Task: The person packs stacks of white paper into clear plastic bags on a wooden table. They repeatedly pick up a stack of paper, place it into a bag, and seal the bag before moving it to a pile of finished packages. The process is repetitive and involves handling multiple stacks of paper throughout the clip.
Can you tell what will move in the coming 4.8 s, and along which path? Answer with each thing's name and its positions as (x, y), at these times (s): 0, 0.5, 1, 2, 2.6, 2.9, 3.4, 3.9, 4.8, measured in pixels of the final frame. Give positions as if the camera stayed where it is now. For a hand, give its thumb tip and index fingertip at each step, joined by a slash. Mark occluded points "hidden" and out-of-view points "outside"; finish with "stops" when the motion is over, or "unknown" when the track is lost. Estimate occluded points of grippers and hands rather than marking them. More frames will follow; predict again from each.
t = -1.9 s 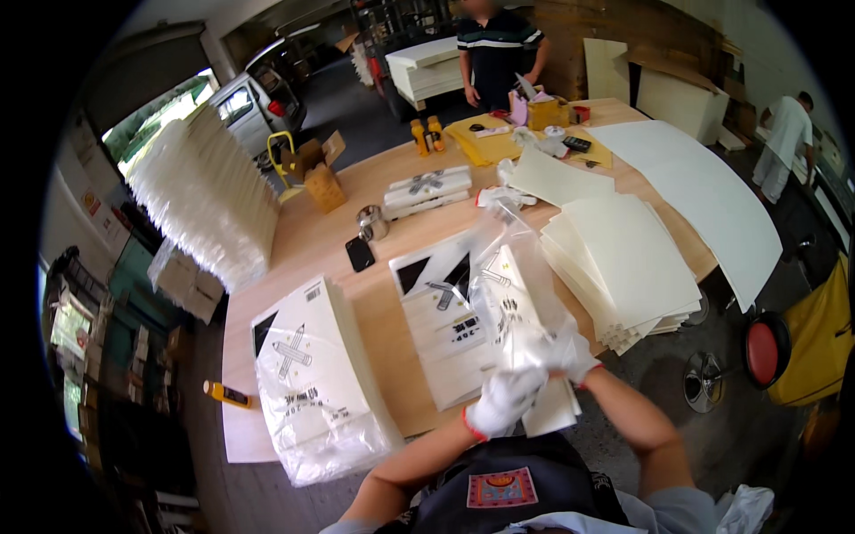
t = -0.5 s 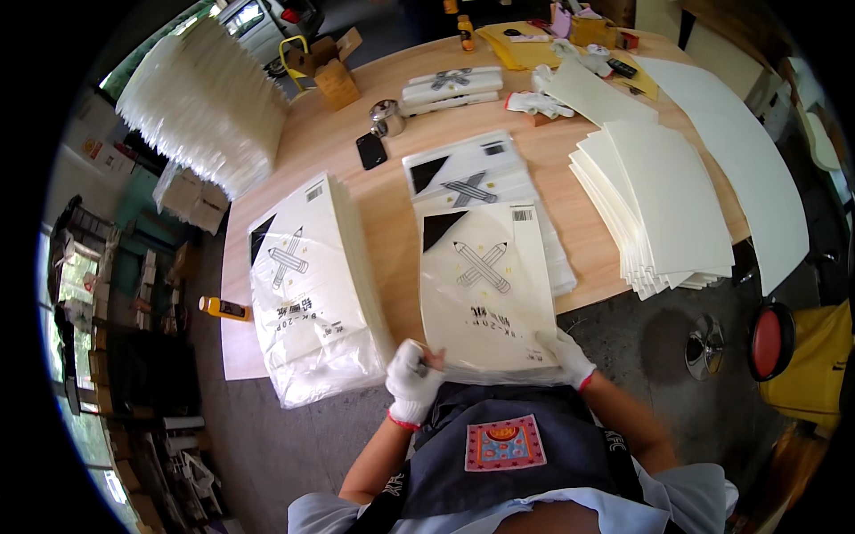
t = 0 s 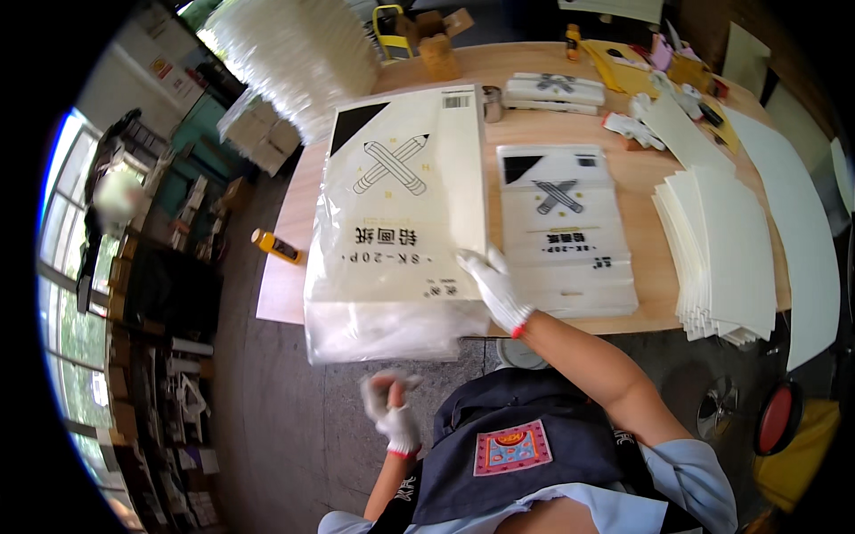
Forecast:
clear printed plastic bag: (401, 214) (364, 254) (372, 241) (386, 243) stops
stack of white paper: (401, 200) (365, 243) (373, 229) (383, 233) stops
clear printed plastic bag: (564, 224) (564, 224) (564, 224) (575, 227) (625, 230) (642, 253) (628, 241) (615, 242) (604, 243)
stack of white paper: (732, 244) (732, 244) (732, 244) (732, 244) (732, 244) (732, 244) (739, 245) (672, 298) (590, 284)
left hand: (395, 379)/(391, 370) (442, 350)/(430, 357) (365, 297)/(344, 269) (563, 264)/(565, 262) (629, 292)/(653, 282) (639, 327)/(654, 318) (678, 299)/(680, 289) (636, 313)/(646, 290) (566, 346)/(585, 337)
right hand: (466, 256)/(462, 250) (419, 267)/(432, 261) (413, 288)/(414, 284) (578, 289)/(569, 291) (613, 262)/(605, 265) (603, 303)/(605, 299) (712, 310)/(719, 309) (683, 334)/(682, 318) (619, 299)/(611, 292)

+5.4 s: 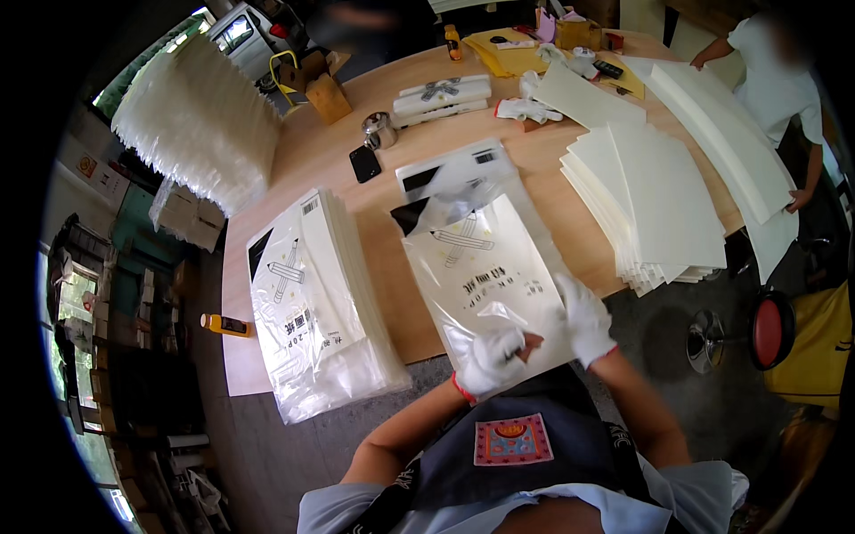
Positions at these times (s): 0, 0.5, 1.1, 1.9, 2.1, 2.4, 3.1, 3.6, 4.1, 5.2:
clear printed plastic bag: (478, 274) (497, 302) (492, 276) (303, 291) stops
stack of white paper: (492, 291) (497, 298) (491, 270) (301, 278) (305, 284) stops
clear printed plastic bag: (461, 174) (461, 174) (461, 174) (461, 174) (461, 174) (488, 230) (507, 244) (522, 231) (501, 224) (508, 229)
left hand: (524, 339)/(528, 336) (458, 411)/(447, 412) (455, 366)/(451, 358) (301, 397)/(304, 387) (433, 377)/(433, 375) (506, 286)/(501, 280) (452, 206)/(459, 207) (492, 246)/(497, 230) (494, 274)/(490, 247) (493, 282)/(495, 283)
right hand: (558, 302)/(563, 295) (575, 393)/(583, 394) (584, 333)/(584, 333) (382, 353)/(385, 346) (455, 369)/(452, 364) (518, 355)/(515, 352) (523, 273)/(523, 288) (538, 250)/(535, 267) (568, 307)/(562, 323) (551, 323)/(546, 338)

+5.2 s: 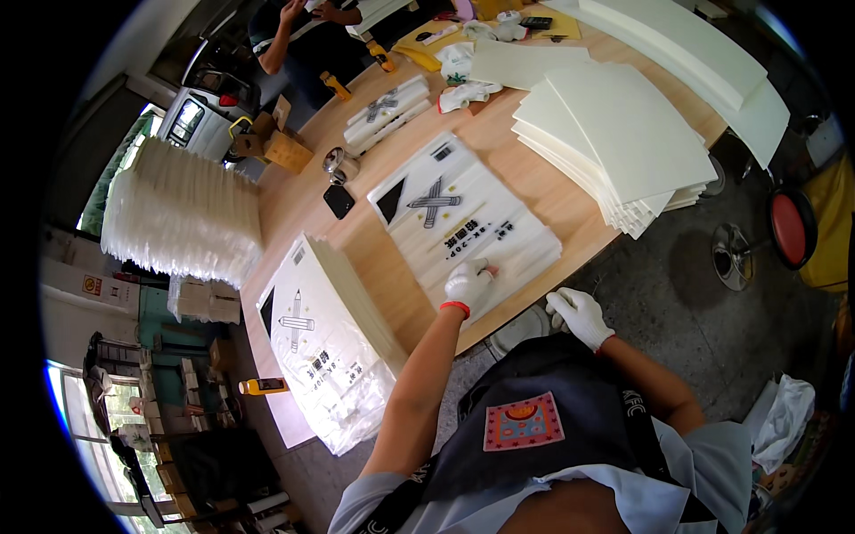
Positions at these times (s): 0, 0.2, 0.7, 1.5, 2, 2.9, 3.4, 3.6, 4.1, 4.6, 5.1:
clear printed plastic bag: (461, 223) (462, 222) (468, 232) (466, 218) (491, 202) (441, 223) (497, 216) (469, 232) (478, 271) (488, 275) (485, 277)
stack of white paper: (632, 129) (632, 129) (632, 129) (632, 129) (617, 166) (522, 238) (524, 232) (498, 252) (496, 291) (492, 272) (485, 270)
left hand: (488, 272)/(490, 271) (474, 258)/(478, 258) (420, 203)/(418, 185) (492, 250)/(495, 239) (572, 202)/(585, 189) (445, 214)/(442, 171) (566, 283)/(589, 259) (522, 281)/(534, 263) (458, 360)/(453, 362) (485, 370)/(472, 378) (469, 413)/(463, 413)
right hand: (552, 295)/(553, 310) (527, 275)/(529, 289) (501, 241)/(508, 247) (550, 238)/(554, 214) (588, 262)/(590, 233) (595, 271)/(599, 262) (508, 253)/(505, 237) (526, 302)/(519, 283) (581, 308)/(593, 310) (595, 361)/(604, 360) (561, 294)/(554, 298)

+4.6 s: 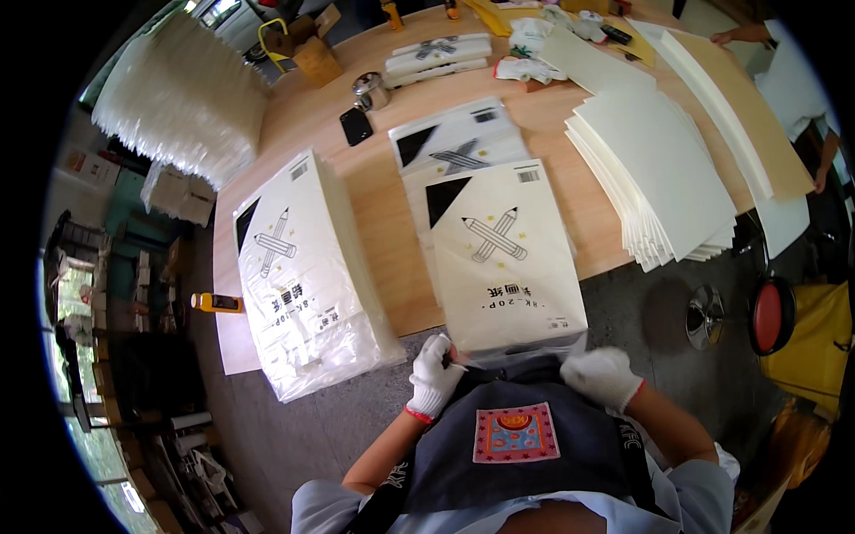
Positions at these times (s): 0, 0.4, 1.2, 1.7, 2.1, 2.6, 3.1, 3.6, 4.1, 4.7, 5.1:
clear printed plastic bag: (504, 258) (488, 256) (263, 262) (293, 266) stops
stack of white paper: (504, 255) (487, 248) (265, 250) (289, 255) stops
clear printed plastic bag: (457, 144) (457, 144) (457, 144) (457, 144) (477, 191) (480, 192) (482, 190) (492, 194) (502, 201) (541, 224) (529, 193)
left hand: (462, 351)/(448, 357) (428, 388)/(422, 387) (224, 352)/(240, 363) (414, 369)/(415, 368) (504, 242)/(495, 225) (495, 249)/(488, 247) (483, 242)/(491, 236) (477, 211)/(467, 212) (505, 218)/(502, 224) (570, 259)/(576, 252) (560, 281)/(571, 269)
right hand: (573, 374)/(580, 375) (554, 297)/(545, 298) (368, 277)/(373, 283) (450, 344)/(445, 339) (551, 332)/(545, 329) (543, 330)/(536, 327) (496, 234)/(494, 232) (499, 226)/(493, 232) (539, 233)/(536, 243) (524, 242)/(521, 232) (531, 261)/(524, 253)

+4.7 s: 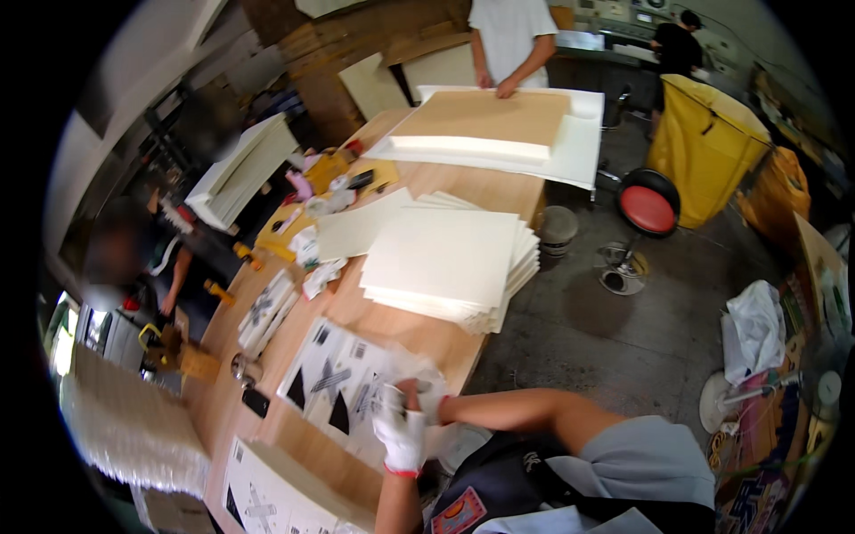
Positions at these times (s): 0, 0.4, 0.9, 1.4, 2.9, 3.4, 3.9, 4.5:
clear printed plastic bag: (385, 390) (363, 379) (364, 368) (350, 368) (340, 418) (372, 433) (366, 433) (377, 434)
stack of white paper: (442, 254) (442, 254) (441, 250) (445, 346) (377, 408) (394, 436) (372, 427) (376, 428)
left hand: (415, 395)/(414, 387) (434, 407)/(432, 394) (441, 364)/(439, 350) (409, 391)/(412, 380) (416, 415)/(415, 406) (418, 498)/(412, 498) (407, 494)/(402, 498) (416, 507)/(424, 498)
right hand: (395, 405)/(391, 399) (416, 409)/(409, 407) (499, 299)/(487, 289) (495, 338)/(484, 336) (438, 441)/(421, 421) (483, 417)/(490, 410) (501, 436)/(510, 434) (468, 428)/(471, 431)

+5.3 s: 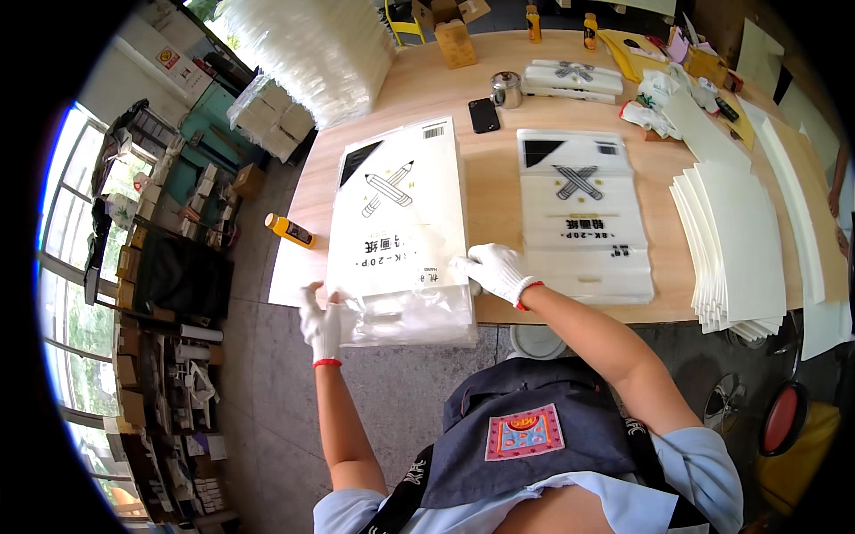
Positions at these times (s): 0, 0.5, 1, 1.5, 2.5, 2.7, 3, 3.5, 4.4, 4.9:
clear printed plastic bag: (583, 211) (583, 211) (590, 215) (595, 217) (655, 258) (659, 272) (630, 230) (631, 231) (611, 201) (657, 217)
stack of white paper: (741, 240) (741, 240) (741, 240) (741, 240) (741, 240) (741, 240) (729, 239) (694, 282) (612, 256) (610, 256)
left hand: (328, 295)/(319, 290) (354, 327)/(344, 318) (585, 278)/(581, 272) (583, 272)/(581, 271) (658, 331)/(682, 327) (657, 363)/(684, 357) (626, 272)/(633, 274) (663, 277)/(663, 271) (614, 219)/(617, 167) (654, 310)/(674, 306)
right hand: (455, 263)/(474, 264) (439, 350)/(423, 321) (590, 361)/(587, 355) (599, 354)/(596, 348) (615, 279)/(618, 267) (610, 308)/(610, 300) (710, 314)/(726, 298) (667, 349)/(682, 327) (662, 321)/(670, 321) (617, 270)/(620, 256)

